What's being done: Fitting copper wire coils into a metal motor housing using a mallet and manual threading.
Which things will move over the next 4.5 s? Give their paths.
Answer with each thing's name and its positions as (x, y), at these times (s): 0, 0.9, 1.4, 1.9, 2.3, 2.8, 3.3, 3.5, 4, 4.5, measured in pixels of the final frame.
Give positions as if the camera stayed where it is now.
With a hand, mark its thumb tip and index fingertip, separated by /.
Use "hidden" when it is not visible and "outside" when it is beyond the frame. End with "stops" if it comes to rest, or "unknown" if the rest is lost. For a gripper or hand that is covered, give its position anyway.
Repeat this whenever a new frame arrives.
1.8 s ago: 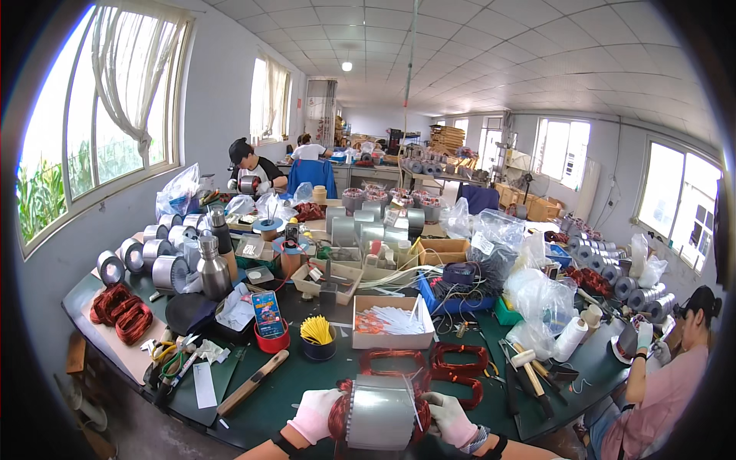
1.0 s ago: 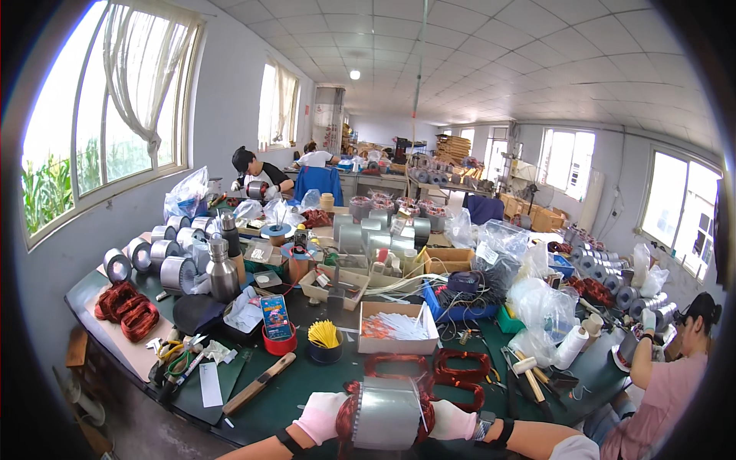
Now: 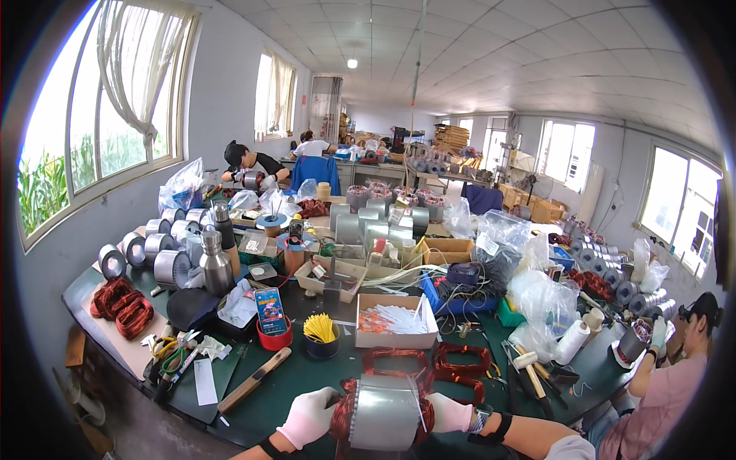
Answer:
left hand: (344, 407)/(340, 400) (353, 410)/(345, 405) (353, 414)/(344, 405) (344, 404)/(343, 392) (341, 403)/(343, 393) (340, 406)/(342, 394) (330, 403)/(334, 393) (328, 404)/(337, 397) (328, 404)/(338, 398) (335, 408)/(336, 398)

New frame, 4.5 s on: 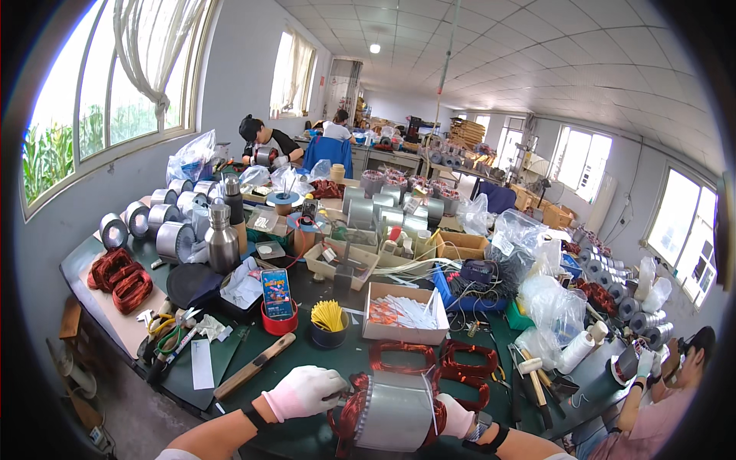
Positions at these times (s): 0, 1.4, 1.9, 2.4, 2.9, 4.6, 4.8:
left hand: (340, 402)/(342, 392) (335, 400)/(334, 394) (336, 338)/(338, 335) (382, 295)/(378, 287) (335, 365)/(336, 361) (348, 408)/(347, 398) (347, 409)/(347, 398)

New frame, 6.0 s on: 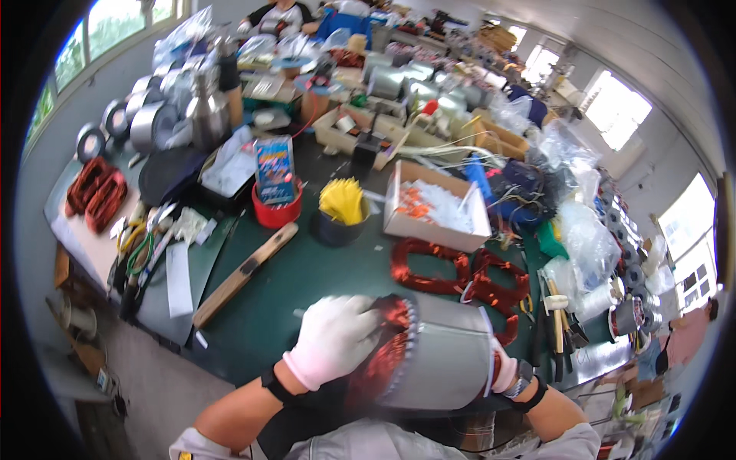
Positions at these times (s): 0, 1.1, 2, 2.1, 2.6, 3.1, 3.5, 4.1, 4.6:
silver motor housing with copper windings: (435, 353) (423, 346) (371, 344) (357, 339) (377, 328) (452, 352) (434, 345) stops
left hand: (376, 335)/(374, 323) (388, 328)/(384, 324) (316, 298)/(329, 295) (310, 292)/(326, 291) (336, 297)/(340, 290) (385, 328)/(382, 320) stops

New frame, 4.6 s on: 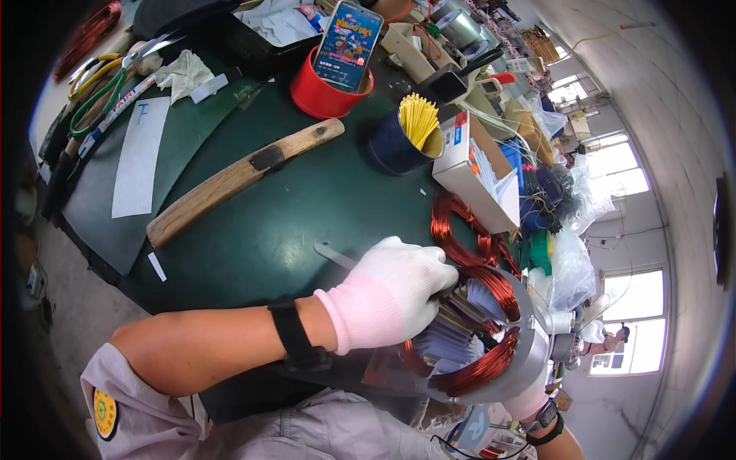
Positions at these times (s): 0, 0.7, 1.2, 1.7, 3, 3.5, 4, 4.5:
silver motor housing with copper windings: (485, 333) (484, 334) (487, 335) (484, 336) (402, 323) (398, 321) (382, 312) (383, 311)
left hand: (430, 301)/(434, 292) (432, 302)/(427, 292) (432, 302)/(429, 284) (429, 298)/(429, 284) (362, 256)/(371, 274) (354, 268)/(358, 283) (341, 286)/(345, 296) (326, 281)/(332, 288)
right hand: (490, 369)/(495, 341) (490, 375)/(492, 352) (516, 384)/(517, 367) (488, 372)/(493, 346) (464, 321)/(461, 314) (456, 322)/(456, 317) (445, 299)/(444, 290) (449, 339)/(449, 329)

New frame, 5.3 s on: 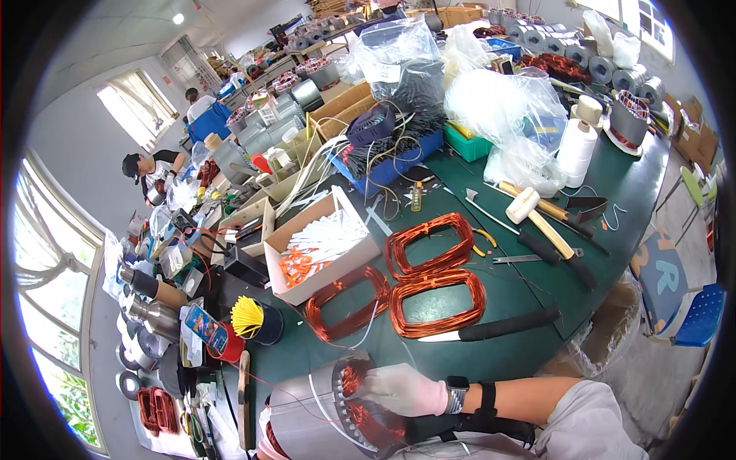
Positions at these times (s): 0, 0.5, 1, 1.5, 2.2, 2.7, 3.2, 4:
silver motor housing with copper windings: (324, 412) (333, 408) (338, 401) (338, 396) (340, 392) (342, 397) (320, 410) (307, 439)
flat metal strip tool: (517, 259) (517, 259) (517, 259) (517, 259) (517, 259) (545, 252) (423, 374) hidden
left hand: (304, 385)/(318, 378) (297, 396)/(308, 387) (315, 400)/(318, 390) (308, 414)/(302, 398) (328, 417)/(319, 399) (329, 422)/(321, 406) (305, 419)/(315, 401) (296, 426)/(301, 413)
right hand: (367, 398)/(363, 392) (369, 393)/(365, 388) (379, 379)/(386, 363) (470, 330)/(466, 323) (554, 247)/(556, 232) (567, 268)/(566, 263) (496, 363)/(460, 364) (409, 395)/(413, 384)

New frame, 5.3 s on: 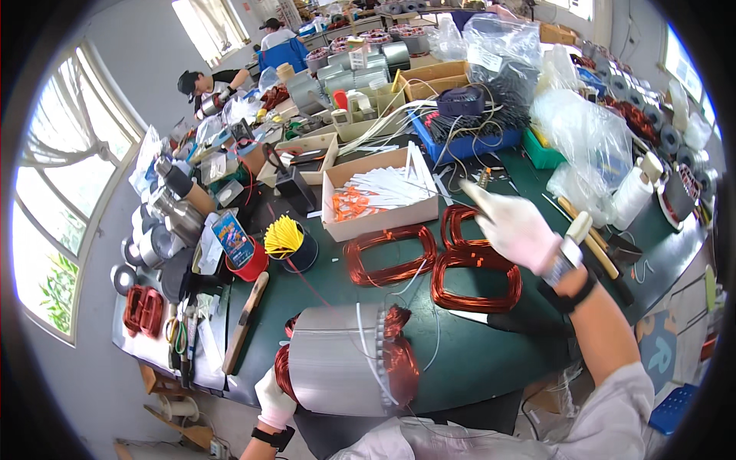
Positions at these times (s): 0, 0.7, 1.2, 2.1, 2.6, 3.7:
silver motor housing with copper windings: (343, 359) (345, 345) (396, 347) (369, 347) (370, 347) (395, 354)
black-handled metal pressing rod: (576, 229) (568, 248) (572, 309) hidden hidden hidden
left hand: (296, 375)/(288, 358) (290, 366)/(290, 355) (337, 339)/(341, 311) stops
right hand: (489, 219)/(473, 189) (580, 265)/(581, 250) (563, 333)/(572, 327) (503, 360)/(493, 343) (509, 359)/(498, 341) (451, 353)/(468, 344)

